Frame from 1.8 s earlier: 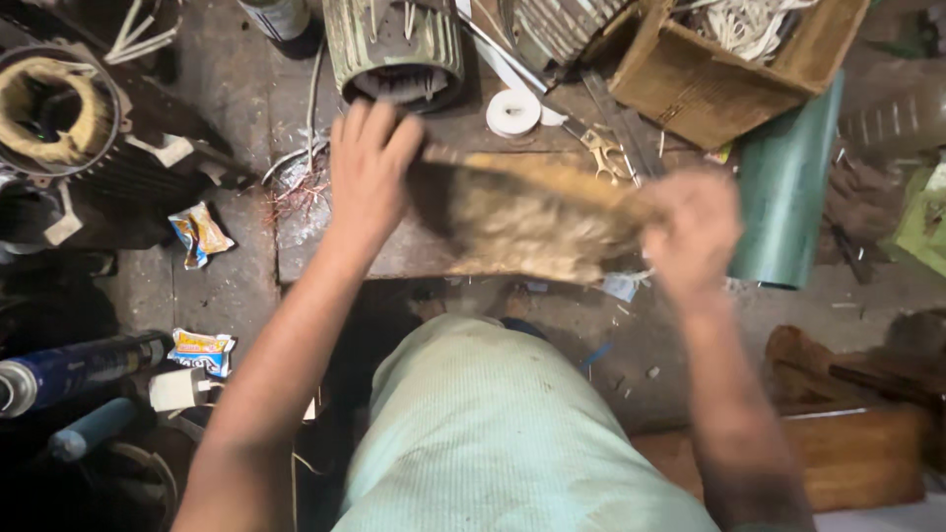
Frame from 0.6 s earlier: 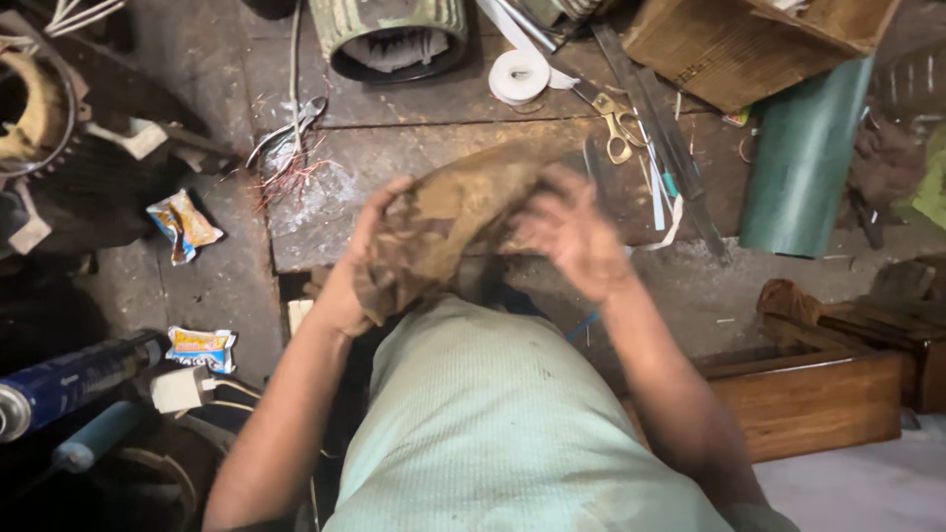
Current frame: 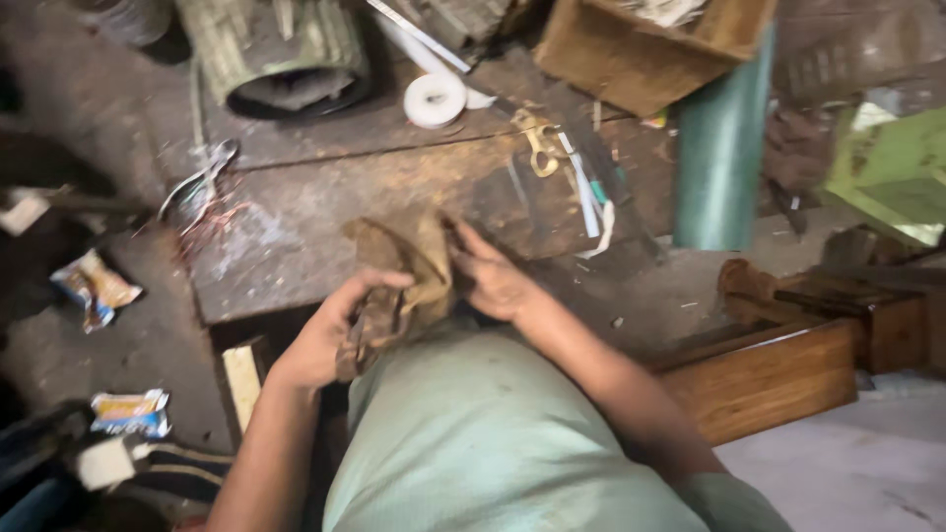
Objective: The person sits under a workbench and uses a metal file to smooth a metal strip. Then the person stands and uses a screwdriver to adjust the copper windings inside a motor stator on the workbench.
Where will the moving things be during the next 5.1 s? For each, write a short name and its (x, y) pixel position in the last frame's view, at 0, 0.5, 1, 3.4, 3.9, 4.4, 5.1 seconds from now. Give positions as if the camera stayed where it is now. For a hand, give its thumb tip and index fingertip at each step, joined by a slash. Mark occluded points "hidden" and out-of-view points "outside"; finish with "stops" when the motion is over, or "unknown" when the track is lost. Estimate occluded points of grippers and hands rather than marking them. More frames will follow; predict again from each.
brown patterned cloth: (399, 281) (427, 246) (482, 307) hidden hidden hidden (298, 191)
motor stator with copper windings: hidden hidden hidden outside outside hidden (195, 263)
left hand: (391, 340)/(402, 282) (322, 280)/(314, 240) (385, 367)/(368, 359) outside outside unknown
right hand: (456, 251)/(443, 214) (510, 213)/(508, 189) (559, 268)/(547, 253) outside outside outside (290, 235)/(253, 218)

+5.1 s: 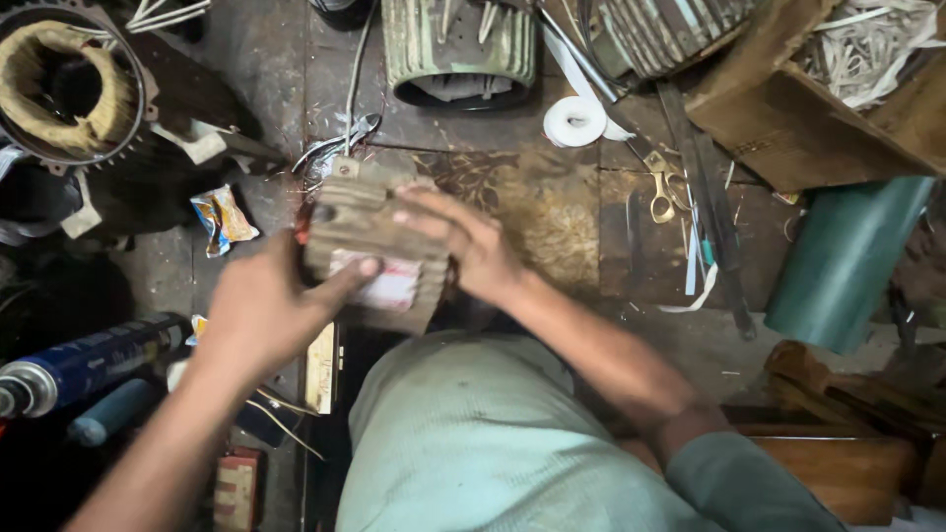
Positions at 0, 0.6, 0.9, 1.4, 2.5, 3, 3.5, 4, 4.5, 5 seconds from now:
motor stator with copper windings: (377, 254) (482, 214) (530, 230) (540, 247) (531, 232) (528, 232) (525, 229) (519, 228) (529, 227) (533, 229)
left hand: (367, 266)/(302, 263) (512, 211)/(455, 221) (551, 241)/(543, 236) (440, 298)/(412, 268) (513, 289)/(517, 254) (506, 291)/(511, 254) (544, 285)/(541, 255) (548, 284)/(536, 250) (518, 282)/(523, 252) (515, 281)/(524, 259)
right hand: (430, 232)/(407, 210) (553, 171)/(525, 132) (647, 193)/(675, 138) (572, 266)/(591, 173) (527, 297)/(540, 265) (525, 300)/(533, 265) (577, 245)/(574, 227) (578, 232)/(548, 228) (570, 252)/(544, 236) (564, 269)/(546, 240)

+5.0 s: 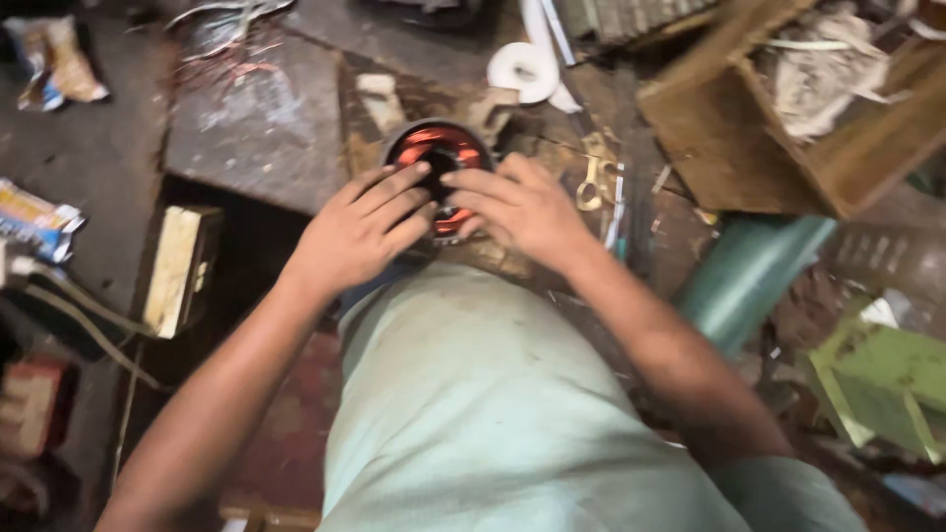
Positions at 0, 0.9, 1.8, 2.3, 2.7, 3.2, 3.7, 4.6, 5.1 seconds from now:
motor stator with copper windings: (439, 174) (451, 181) (439, 176) (437, 181) (433, 186) (443, 188) stops
long green-handled screwdriver: hidden outside hidden hidden (677, 329) (651, 336) (588, 362) (582, 374) (581, 421)
left hand: (411, 230)/(427, 208) (427, 240)/(435, 216) (411, 247)/(427, 205) (420, 246)/(413, 201) (439, 170)/(444, 129) (485, 136)/(472, 117) (492, 137)/(465, 131) (475, 133)/(477, 113) (431, 239)/(435, 203)
right hand: (470, 231)/(457, 194) (866, 219)/(851, 235) unknown

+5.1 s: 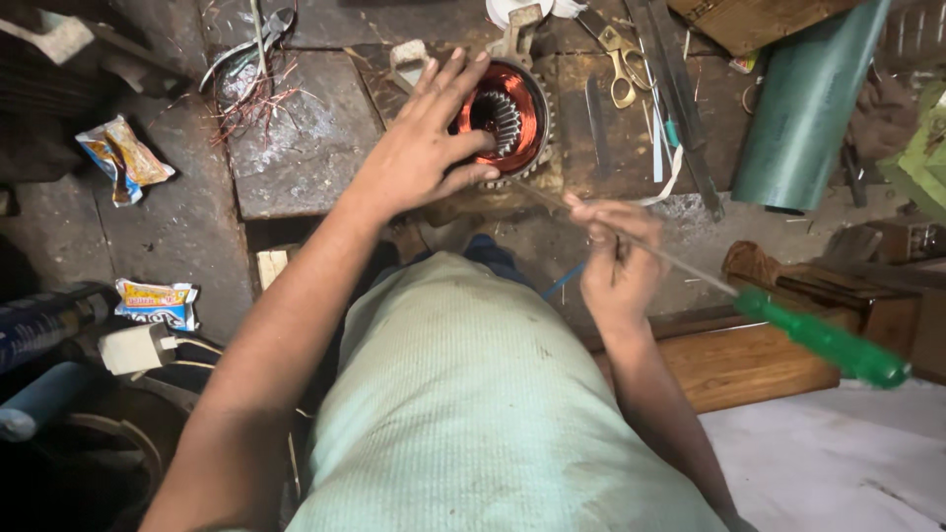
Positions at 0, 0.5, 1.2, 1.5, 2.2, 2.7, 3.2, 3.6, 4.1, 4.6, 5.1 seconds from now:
long green-handled screwdriver: (707, 279) (676, 295) (675, 83) (736, 160) (743, 96) (639, 286) (667, 296) (604, 278) (690, 294) (614, 263) (728, 178)
left hand: (495, 179)/(485, 145) (487, 177)/(488, 145) (477, 163)/(490, 148) (490, 103)/(484, 77) (497, 57)/(490, 58) (496, 61)/(488, 57) (487, 180)/(498, 66) (497, 173)/(508, 67) (506, 176)/(501, 59) (502, 170)/(490, 116) (493, 178)/(483, 123)
right hand: (594, 235)/(604, 227) (599, 244)/(610, 240) (557, 135)/(555, 135) (613, 150)/(609, 149) (605, 121)/(606, 121) (595, 254)/(604, 250) (595, 246)/(605, 243) (592, 264)/(602, 261) (609, 233)/(617, 236) (612, 236)/(615, 236) (653, 190)/(658, 165)

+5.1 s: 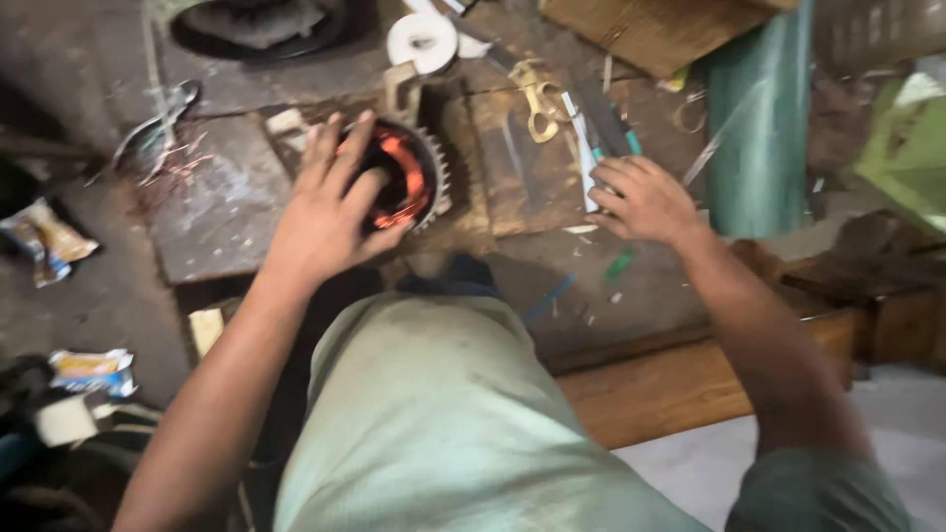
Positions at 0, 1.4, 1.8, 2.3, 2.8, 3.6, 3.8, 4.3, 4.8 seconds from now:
long green-handled screwdriver: (665, 199) (691, 11) (609, 22) (634, 30) (501, 34) outside outside outside (419, 161)
left hand: (400, 229)/(379, 178) (359, 220)/(319, 197) (381, 207)/(342, 171) (391, 187)/(344, 151) (366, 167)/(338, 143) (372, 166)/(332, 142) (373, 171)/(330, 141) (368, 169)/(333, 141) (375, 172)/(337, 151)
right hand: (593, 215)/(594, 190) (737, 10)/(679, 16) (611, 0)/outside (781, 4)/(662, 26) (720, 17)/outside outside outside outside (573, 129)/(511, 168)

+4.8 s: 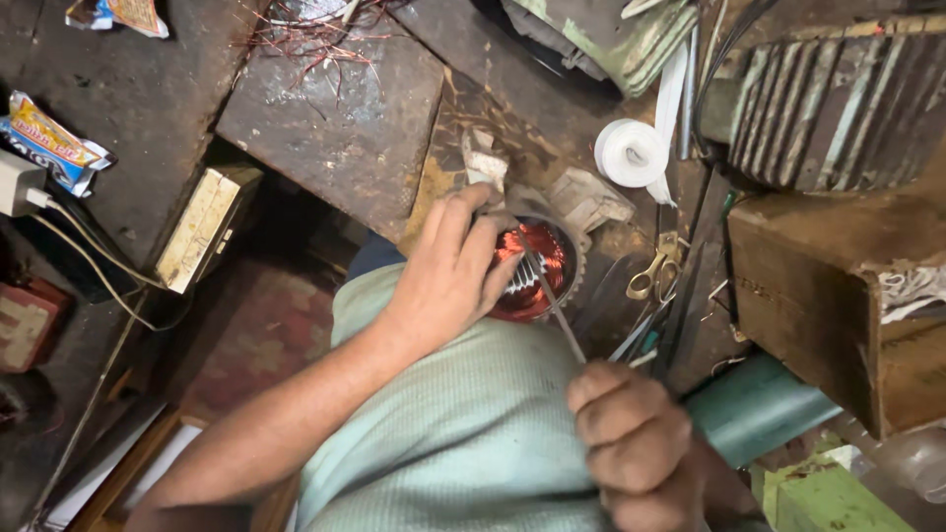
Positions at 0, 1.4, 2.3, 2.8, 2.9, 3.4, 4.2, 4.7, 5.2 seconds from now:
long green-handled screwdriver: (591, 377) (592, 435) (642, 175) (640, 139) stops
left hand: (513, 260)/(502, 221) (522, 246)/(500, 211) (492, 245)/(501, 208) (496, 267)/(506, 216) (493, 275)/(506, 229) (494, 257)/(496, 209) (472, 297)/(504, 281) (466, 297)/(500, 277) (472, 271)/(464, 248)
right hand: outside/(654, 457) outside/(589, 492) (649, 207)/(666, 172) (549, 252)/(613, 193) (547, 258)/(585, 206) (539, 243)/(561, 190) (531, 290)/(522, 271) (531, 308)/(527, 284) (544, 288)/(576, 251)

